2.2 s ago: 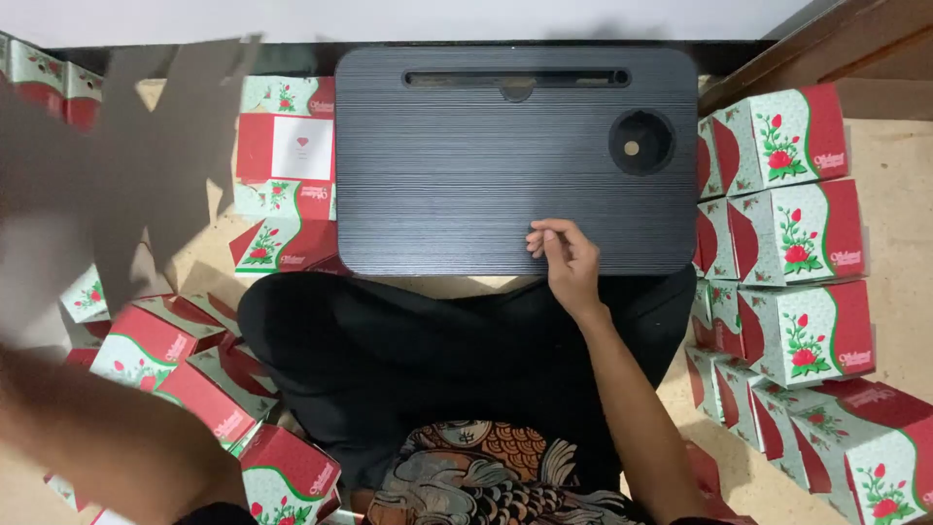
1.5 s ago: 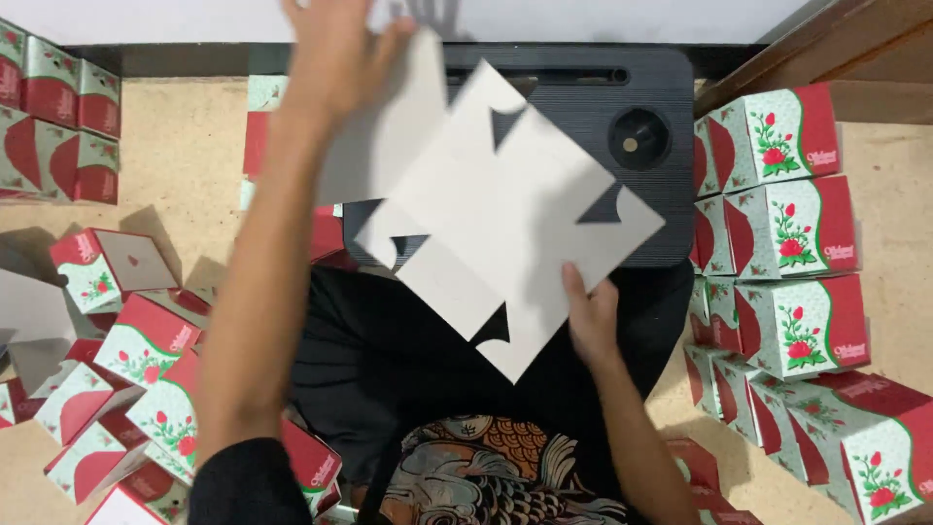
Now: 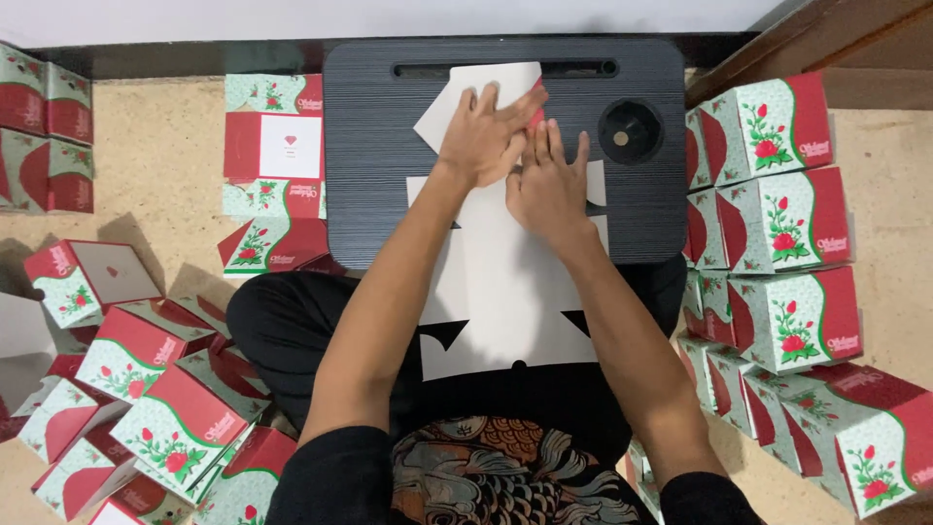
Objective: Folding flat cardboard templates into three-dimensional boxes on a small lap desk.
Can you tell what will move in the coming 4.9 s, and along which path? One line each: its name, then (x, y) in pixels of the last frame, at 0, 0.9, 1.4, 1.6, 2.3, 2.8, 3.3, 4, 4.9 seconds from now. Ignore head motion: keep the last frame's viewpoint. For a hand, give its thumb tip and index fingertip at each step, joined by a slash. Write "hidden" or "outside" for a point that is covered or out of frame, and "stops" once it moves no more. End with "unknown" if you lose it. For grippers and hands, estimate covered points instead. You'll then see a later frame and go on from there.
red and white floral cardboard box template: (506, 233) (506, 223) (505, 223) (506, 224) (498, 222) (490, 245) (488, 254) stops
left hand: (517, 131)/(542, 91) (424, 83)/(439, 90) (463, 116)/(478, 89) (478, 122)/(476, 81) (456, 131)/(445, 69) (470, 149)/(439, 87) (464, 101)/(472, 107) (472, 132)/(466, 136) (473, 126)/(465, 119)
right hand: (516, 172)/(528, 130) (473, 179)/(464, 143) (486, 176)/(474, 155) (501, 162)/(496, 161) (560, 118)/(572, 73) (515, 93)/(519, 93) (532, 114)/(531, 125) (492, 168)/(507, 121) (524, 137)/(536, 93)

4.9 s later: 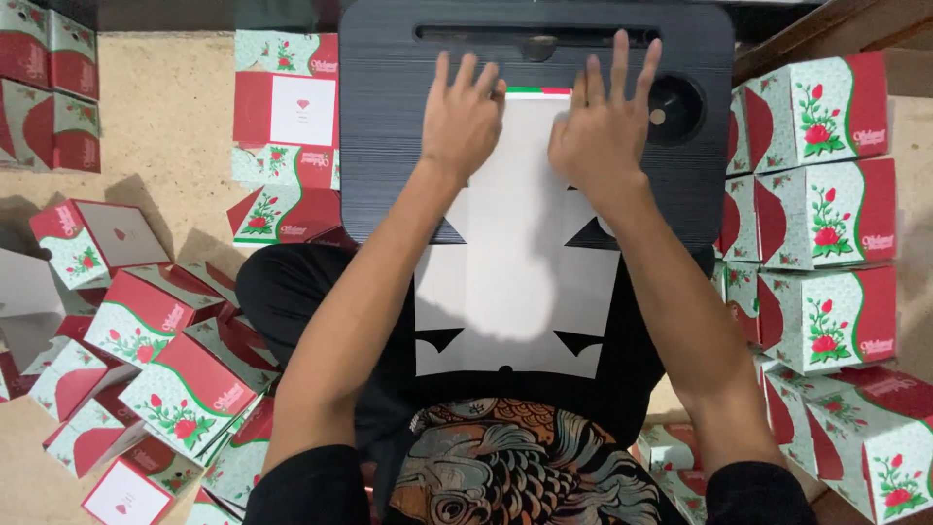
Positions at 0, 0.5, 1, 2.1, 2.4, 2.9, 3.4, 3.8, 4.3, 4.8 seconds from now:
red and white floral cardboard box template: (515, 241) (517, 236) (536, 205) (523, 199) (525, 202) (526, 199) (530, 172) (533, 174) (521, 163) (521, 158)
left hand: (502, 97)/(494, 89) (502, 104)/(486, 95) (515, 35)/(531, 10) (480, 135)/(498, 104) (542, 149)/(536, 94) (510, 124)/(496, 83) (510, 54)/outside (551, 134)/(547, 93) (535, 117)/(545, 70) (410, 92)/(389, 104)
right hand: (557, 112)/(574, 63) (571, 116)/(578, 89) (615, 76)/(622, 86) (600, 173)/(551, 131) (538, 139)/(525, 99) (610, 143)/(607, 99) (617, 125)/(645, 96) (596, 123)/(611, 109) (558, 180)/(550, 133) (570, 187)/(558, 169)

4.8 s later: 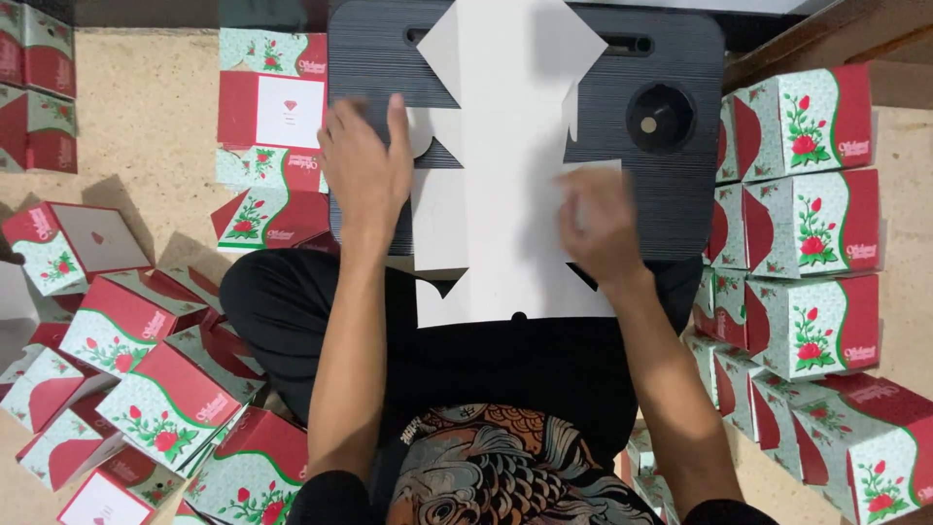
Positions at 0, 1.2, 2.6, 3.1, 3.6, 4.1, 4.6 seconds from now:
red and white floral cardboard box template: (513, 169) (515, 162) (516, 149) (514, 142) (512, 139) (515, 136) (515, 132)
left hand: (402, 102)/(380, 112) (421, 155)/(387, 155) (520, 210)/(522, 155) (474, 216)/(459, 149) (434, 214)/(442, 171) (534, 298)/(538, 242) (523, 296)/(532, 241)
right hand: (562, 199)/(550, 181) (594, 194)/(602, 165) (520, 241)/(527, 200) (568, 244)/(607, 199) (596, 263)/(580, 236) (554, 299)/(563, 273) (520, 285)/(521, 253)

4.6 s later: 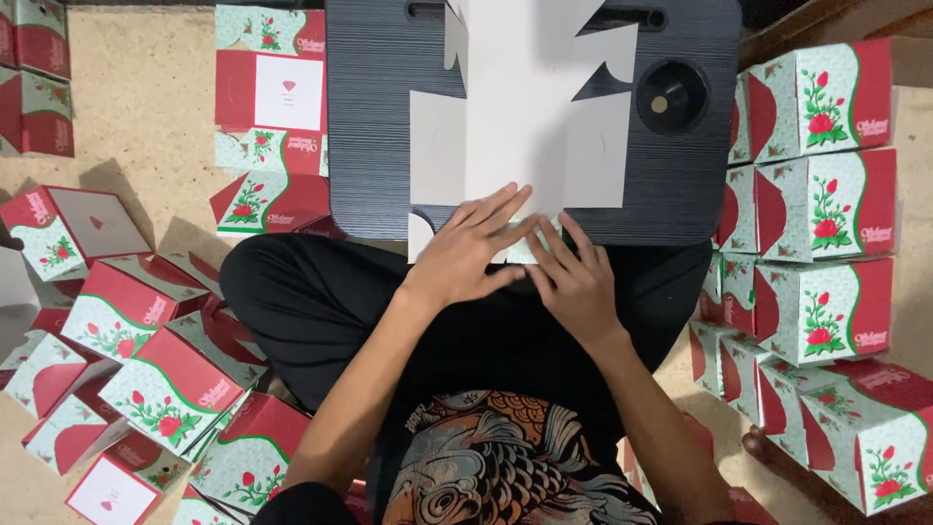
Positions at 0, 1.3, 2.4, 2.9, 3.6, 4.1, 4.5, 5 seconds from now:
red and white floral cardboard box template: (518, 109) (530, 111) (528, 118) (539, 123) (546, 125) (534, 119) (488, 124) (499, 120)
left hand: (526, 279)/(535, 223) (505, 265)/(508, 225) (493, 249)/(498, 237) (525, 178)/(516, 132) (489, 205)/(514, 119) (455, 221)/(477, 209) (454, 275)/(466, 270) (450, 238)/(470, 218)
right hand: (522, 269)/(524, 235) (533, 263)/(523, 232) (547, 257)/(544, 241) (568, 167)/(568, 149) (520, 251)/(529, 193) (606, 224)/(610, 224) (509, 273)/(506, 277) (555, 184)/(552, 190)

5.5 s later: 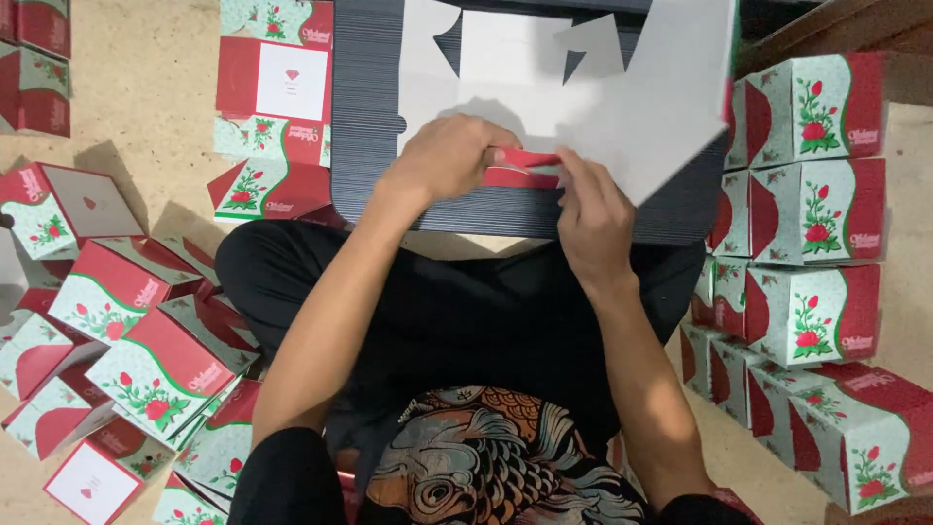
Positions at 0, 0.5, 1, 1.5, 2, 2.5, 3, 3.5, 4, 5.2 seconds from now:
red and white floral cardboard box template: (539, 99) (542, 97) (551, 95) (551, 93) (552, 84) (540, 89) (545, 95) (526, 83) (549, 120) (522, 98)
left hand: (501, 153)/(518, 159) (510, 154)/(512, 163) (500, 142)/(517, 145) (515, 156)/(515, 159) (463, 207)/(474, 137) (486, 151)/(479, 146) (512, 159)/(521, 155) (547, 234)/(548, 147) (531, 120)/(558, 124) (512, 151)/(494, 145)
right hand: (574, 174)/(562, 146) (542, 161)/(530, 126) (553, 158)/(544, 154) (536, 155)/(539, 152) (554, 156)/(538, 123) (550, 160)/(524, 136) (543, 182)/(510, 149) (561, 179)/(536, 167) (446, 232)/(453, 201) (571, 171)/(584, 180)

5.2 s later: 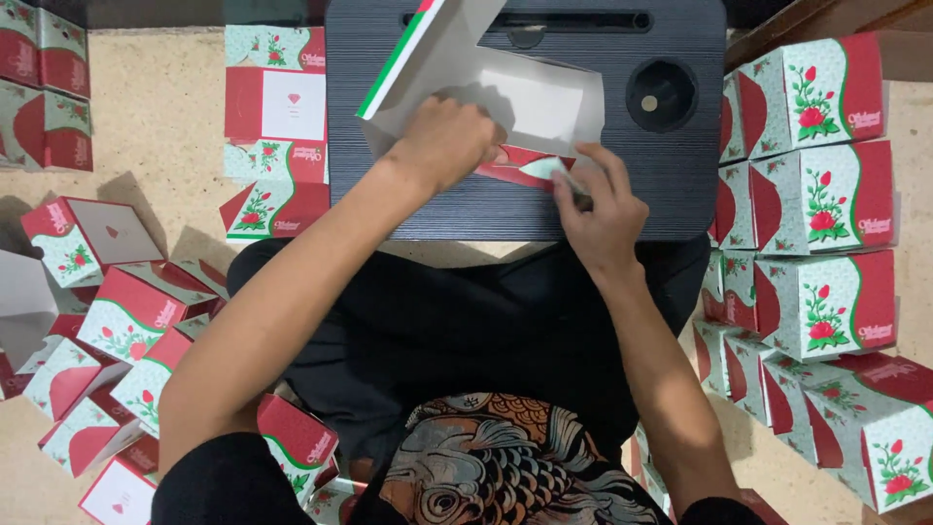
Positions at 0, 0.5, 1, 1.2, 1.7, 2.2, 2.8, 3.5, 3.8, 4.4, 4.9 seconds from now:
red and white floral cardboard box template: (503, 105) (502, 101) (492, 101) (482, 103) (481, 100) (488, 102) (497, 107) (486, 95) (496, 90) (521, 98) (516, 90)
left hand: (498, 157)/(481, 152) (507, 159)/(481, 154) (417, 150)/(430, 149) (427, 155)/(434, 155) (431, 146)/(438, 147) (430, 139)/(432, 142) (482, 162)/(486, 165) (466, 141)/(453, 161) (496, 201)/(496, 172) (481, 148)/(485, 133) (481, 150)/(488, 156)
right hand: (555, 173)/(569, 180) (537, 170)/(538, 161) (538, 162)/(562, 166) (526, 164)/(546, 161) (516, 169)/(525, 163) (533, 173)/(530, 174) (519, 187)/(520, 189) (506, 164)/(511, 172) (509, 161)/(515, 155) (514, 169)/(520, 167) (513, 165)/(521, 162)

